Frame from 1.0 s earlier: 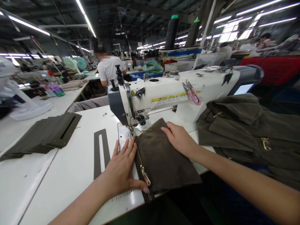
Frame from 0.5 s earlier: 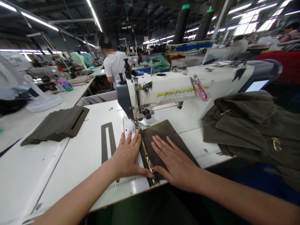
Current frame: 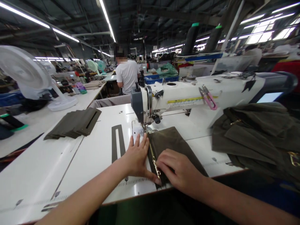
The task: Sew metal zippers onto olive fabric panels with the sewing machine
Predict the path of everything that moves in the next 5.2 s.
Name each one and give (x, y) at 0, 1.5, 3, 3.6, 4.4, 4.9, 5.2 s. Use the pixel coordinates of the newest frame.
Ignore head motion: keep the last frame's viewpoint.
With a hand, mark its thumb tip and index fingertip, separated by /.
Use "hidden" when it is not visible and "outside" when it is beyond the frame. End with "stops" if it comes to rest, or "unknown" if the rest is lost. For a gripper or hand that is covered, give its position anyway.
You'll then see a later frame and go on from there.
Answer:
olive fabric panel with gold zipper: (169, 148) (171, 159) (173, 162) (172, 153) (173, 158) (170, 148) (169, 147)
slotted olive zipper facing strip: (118, 144) (124, 167) (152, 163) (145, 161) (150, 163) (152, 152) (152, 152)
left hand: (160, 180)/(150, 138) (122, 205)/(129, 166) (141, 149)/(147, 147) (143, 149)/(149, 145) (144, 149)/(150, 145) (145, 141)/(149, 137) (145, 139)/(149, 137)
right hand: (157, 160)/(153, 162) (157, 149)/(150, 139) (157, 153)/(148, 142) (150, 149)/(146, 137) (157, 152)/(149, 140) (157, 144)/(149, 135) (157, 144)/(149, 134)

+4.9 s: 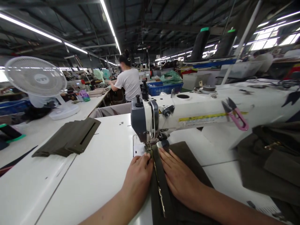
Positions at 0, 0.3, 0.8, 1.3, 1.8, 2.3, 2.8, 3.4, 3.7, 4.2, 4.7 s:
olive fabric panel with gold zipper: (183, 181) (182, 180) (184, 184) (183, 174) (179, 167) (180, 168) (176, 157) (173, 150) stops
slotted olive zipper facing strip: (158, 181) (158, 180) (159, 181) (157, 176) (156, 170) (157, 166) (155, 158) (154, 150) stops
left hand: (150, 167)/(155, 161) (150, 164)/(155, 161) (150, 164)/(155, 161) (150, 161)/(155, 158) (146, 169)/(154, 161) (152, 173)/(156, 167) (148, 165)/(156, 162) (147, 158)/(152, 157) (145, 165)/(153, 157) (144, 165)/(149, 160) (156, 172)/(157, 173)
right hand: (165, 172)/(154, 158) (165, 171)/(154, 157) (163, 170)/(154, 156) (161, 166)/(152, 152) (160, 209)/(155, 192) (165, 210)/(156, 201) (161, 188)/(154, 184) (157, 171)/(153, 172) (155, 162)/(153, 159) (159, 154)/(156, 159) (157, 151)/(156, 155)

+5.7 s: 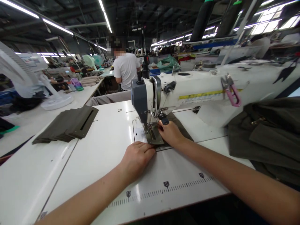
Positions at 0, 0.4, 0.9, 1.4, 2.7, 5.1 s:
olive fabric panel with gold zipper: (172, 128) (171, 129) (170, 126) (169, 122) (169, 121) (168, 141)
slotted olive zipper facing strip: (152, 132) (154, 134) (153, 130) (152, 128) (151, 127) (169, 133)
left hand: (153, 153)/(155, 153) (149, 153)/(155, 148) (150, 145)/(154, 145) (147, 136)/(150, 136) (146, 136)/(148, 136) (194, 169)/(202, 157)
right hand: (159, 129)/(157, 131) (164, 149)/(155, 147) (163, 142)/(155, 144) (160, 134)/(156, 139) (158, 132)/(154, 135) unknown

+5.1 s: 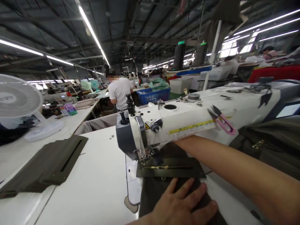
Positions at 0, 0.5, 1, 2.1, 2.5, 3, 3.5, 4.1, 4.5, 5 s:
olive fabric panel with gold zipper: (169, 180) (173, 179) (179, 192) (175, 191) (174, 194) (173, 188) (172, 184) (175, 182) (154, 224) outside
slotted olive zipper facing strip: (169, 167) (168, 166) (168, 168) (171, 160) (170, 159) (170, 156) (169, 155) (164, 159) (169, 212) (170, 217)
left hand: outside/(215, 206) outside/(219, 197) (145, 188)/(149, 183) (143, 178)/(145, 175) (143, 175)/(145, 175) (143, 173)/(144, 176) (142, 172)/(142, 175) (139, 176)/(143, 176) (147, 204)/(154, 203) (147, 203)/(159, 198)

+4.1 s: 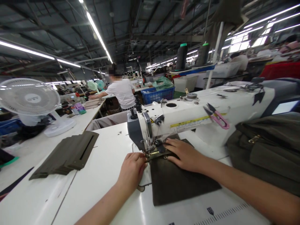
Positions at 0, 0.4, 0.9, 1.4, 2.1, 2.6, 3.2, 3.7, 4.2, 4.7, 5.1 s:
olive fabric panel with gold zipper: (176, 169) (157, 195) (154, 202) (159, 200) (174, 187) (179, 187) (182, 189) (184, 187) (182, 187) (183, 187) (181, 184)
slotted olive zipper facing strip: (166, 150) (169, 188) (170, 190) (173, 181) (177, 167) (160, 192) (159, 195) (163, 195) (161, 194) (163, 197) (163, 197)
left hand: (145, 163)/(148, 164) (152, 182)/(157, 182) (152, 181)/(161, 178) (155, 181)/(161, 175) (150, 159)/(150, 163) (150, 197)/(158, 199) (150, 187)/(157, 171) (149, 187)/(154, 178) (148, 182)/(149, 166) (148, 183)/(157, 169) (149, 183)/(157, 170)
right hand: (171, 158)/(165, 152) (177, 200)/(187, 217) (178, 194)/(179, 208) (175, 181)/(182, 198) (137, 210)/(143, 184) (167, 157)/(164, 148) (176, 146)/(175, 146) (175, 145)/(175, 147) (159, 174)/(159, 170) (158, 177)/(153, 160) (159, 177)/(152, 161)

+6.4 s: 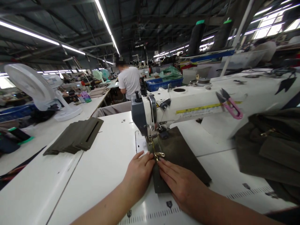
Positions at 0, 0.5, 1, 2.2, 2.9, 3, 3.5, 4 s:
olive fabric panel with gold zipper: (177, 155) (173, 146) (171, 146) (171, 141) (169, 139) (169, 138) (170, 134) (169, 134)
slotted olive zipper facing strip: (159, 164) (156, 153) (157, 153) (154, 148) (152, 144) stops
left hand: (152, 165)/(158, 163) (151, 155)/(156, 152) (146, 161)/(154, 154) (147, 155)/(155, 152) (150, 155)/(153, 154) (150, 153)/(153, 151) (148, 147)/(152, 146) (146, 147)/(151, 148)
right hand: (170, 181)/(157, 171) (164, 167)/(153, 159) (156, 143)/(158, 145) (160, 158)/(153, 150) (160, 155)/(154, 151) (160, 152)/(153, 149) (158, 145)/(152, 145) (157, 145)/(151, 146)

